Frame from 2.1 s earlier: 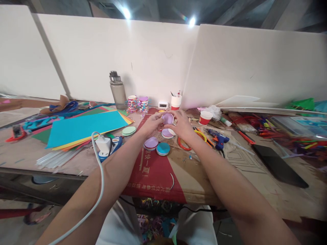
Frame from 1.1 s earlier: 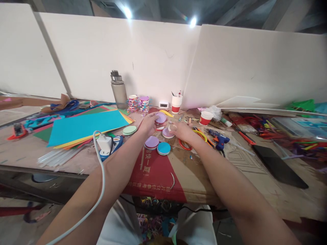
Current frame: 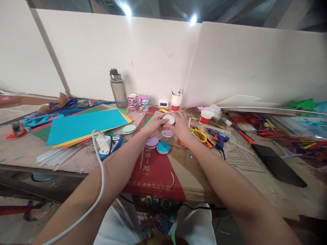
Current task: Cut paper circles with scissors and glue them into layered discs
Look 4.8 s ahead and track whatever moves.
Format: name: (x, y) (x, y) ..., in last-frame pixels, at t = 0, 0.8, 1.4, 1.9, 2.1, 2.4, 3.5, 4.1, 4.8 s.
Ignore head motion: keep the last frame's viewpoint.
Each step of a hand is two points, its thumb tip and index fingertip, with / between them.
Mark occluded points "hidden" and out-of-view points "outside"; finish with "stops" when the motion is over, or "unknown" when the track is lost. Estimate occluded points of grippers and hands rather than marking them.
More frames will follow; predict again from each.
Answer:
purple and white layered paper disc: (168, 120) (153, 114) (159, 122) stops
small white paper circle: (169, 119) (153, 113) (160, 121) stops
small purple paper circle stack: (168, 133) (170, 126) (169, 130) stops
large purple-topped paper circle stack: (152, 142) (152, 142) (152, 142) (152, 142) (152, 142) (153, 140) (157, 131) (157, 132) (154, 138)
teal paper circle stack: (163, 148) (163, 148) (163, 148) (163, 148) (163, 148) (163, 148) (164, 147) (166, 151) (170, 146)
left hand: (170, 120)/(171, 116) (154, 115)/(152, 111) (161, 120)/(158, 118) (161, 118)/(157, 118) (158, 141)/(159, 131) unknown
right hand: (164, 124)/(165, 114) (167, 131)/(170, 123) (165, 134)/(168, 127) (164, 136)/(168, 126) (166, 136)/(168, 125) (166, 136)/(169, 125) (166, 155)/(163, 144) (163, 155)/(163, 149) (169, 148)/(167, 146)

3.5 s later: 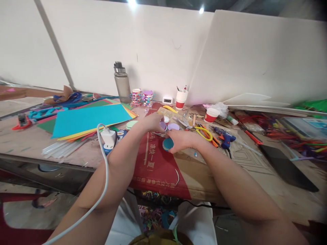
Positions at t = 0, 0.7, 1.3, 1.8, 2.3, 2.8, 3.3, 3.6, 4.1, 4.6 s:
large purple-topped paper circle stack: (161, 127) (161, 129) (159, 135) (160, 141) stops
teal paper circle stack: (168, 144) (169, 148) (175, 143) (179, 119) (182, 115) (180, 112) (183, 111) (181, 112) (179, 112) (179, 113)
teal and pale green layered disc: hidden hidden hidden hidden (171, 114) (173, 110) (170, 107) (169, 108) (170, 109) (171, 111)
left hand: (164, 133)/(163, 123) (164, 135)/(163, 124) (164, 140)/(165, 131) (175, 128)/(170, 128) (175, 113)/(174, 115) (178, 109)/(177, 111) (175, 109)/(174, 108) (177, 110)/(174, 109) (180, 114)/(177, 110) (180, 114)/(177, 111)
right hand: (170, 152)/(167, 141) (167, 152)/(167, 145) (174, 145)/(172, 143) (174, 117)/(175, 118) (178, 110)/(180, 111) (179, 108)/(182, 110) (181, 105)/(185, 108) (179, 106)/(182, 111) (180, 107)/(181, 110) unknown

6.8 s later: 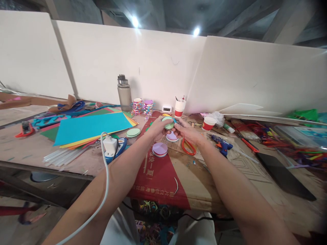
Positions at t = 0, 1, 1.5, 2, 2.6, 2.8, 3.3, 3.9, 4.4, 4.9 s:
small purple paper circle stack: (172, 137) (172, 137) (172, 137) (172, 137) (172, 137) (172, 137) (172, 137) (172, 137) (172, 135) (174, 123)
teal paper circle stack: (175, 122) (187, 116) (183, 119) (175, 121) (171, 126) (172, 128) (176, 133) (174, 152) stops
left hand: (177, 120)/(175, 121) (175, 119)/(174, 118) (171, 117)/(174, 113) (169, 113)/(175, 120) (169, 114)/(174, 120) (170, 116)/(176, 123) (162, 110)/(166, 120) (159, 113)/(164, 119) (164, 116)/(166, 121) (171, 115)/(175, 121)
right hand: (173, 124)/(170, 120) (196, 106)/(181, 117) (187, 110)/(181, 116) (172, 126)/(171, 116) (169, 133)/(167, 119) (171, 134)/(167, 121) (174, 140)/(173, 132) (172, 148)/(171, 138) (171, 140)/(172, 128) (170, 129)/(173, 117)

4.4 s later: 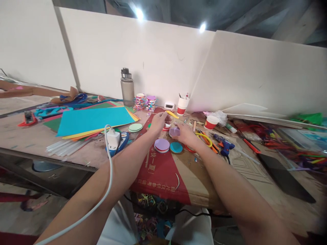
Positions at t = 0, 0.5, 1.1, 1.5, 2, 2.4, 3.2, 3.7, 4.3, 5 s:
small purple paper circle stack: (174, 132) (178, 119) (179, 123) (178, 127) (175, 132) stops
teal and pale green layered disc: hidden hidden (168, 117) (166, 116) (164, 116) (167, 117) (174, 120) (169, 120) (164, 119) (162, 118)
left hand: (168, 112)/(169, 118) (174, 112)/(178, 118) (161, 104)/(172, 114) (162, 107)/(170, 112) (160, 107)/(167, 110) unknown
right hand: (172, 137)/(174, 125) (173, 125)/(176, 114) (173, 128)/(177, 119) (172, 133)/(176, 123) (173, 130)/(174, 123) (176, 121)/(172, 119) (179, 122)/(178, 119) (179, 120)/(182, 119) (182, 120)/(181, 120) (182, 122)/(180, 118)

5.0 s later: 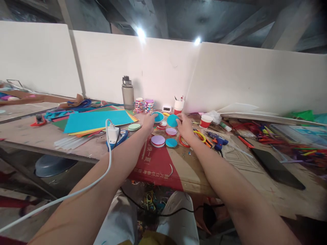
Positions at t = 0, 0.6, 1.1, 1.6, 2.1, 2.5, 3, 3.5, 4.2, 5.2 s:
small purple paper circle stack: (171, 131) (171, 131) (171, 131) (171, 131) (171, 131) (171, 131) (171, 131) (171, 131) (179, 122) (171, 127)
teal and pale green layered disc: (158, 117) (159, 118) (159, 119) (161, 122) (165, 127) (161, 122) (162, 124) (166, 124) (165, 123) hidden
single teal paper circle: (173, 120) (171, 128) (172, 124) (174, 123) (173, 132) (171, 131) (173, 121) (170, 124) (167, 123) hidden
left hand: (159, 113)/(158, 113) (163, 112)/(160, 114) (162, 115)/(160, 115) (161, 118)/(161, 118) (164, 122)/(166, 120) (159, 117)/(159, 116) (160, 119)/(160, 118) (169, 118)/(169, 120) (165, 120)/(165, 120) unknown
right hand: (177, 120)/(175, 117) (174, 125)/(172, 123) (174, 122)/(174, 121) (177, 121)/(177, 120) (175, 127)/(175, 126) (168, 135)/(170, 127) (169, 125)/(171, 117) (166, 128)/(166, 117) (174, 124)/(178, 119) (168, 133)/(168, 123)

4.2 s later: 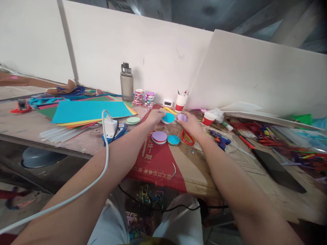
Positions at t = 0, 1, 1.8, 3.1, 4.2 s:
small purple paper circle stack: (182, 118) (173, 123) (168, 125) stops
teal and pale green layered disc: (168, 118) hidden (164, 127) stops
right hand: (177, 120)/(181, 115) (170, 129)/(170, 119) (177, 114)/(175, 115) (168, 118)/(165, 117) (166, 118)/(163, 120)

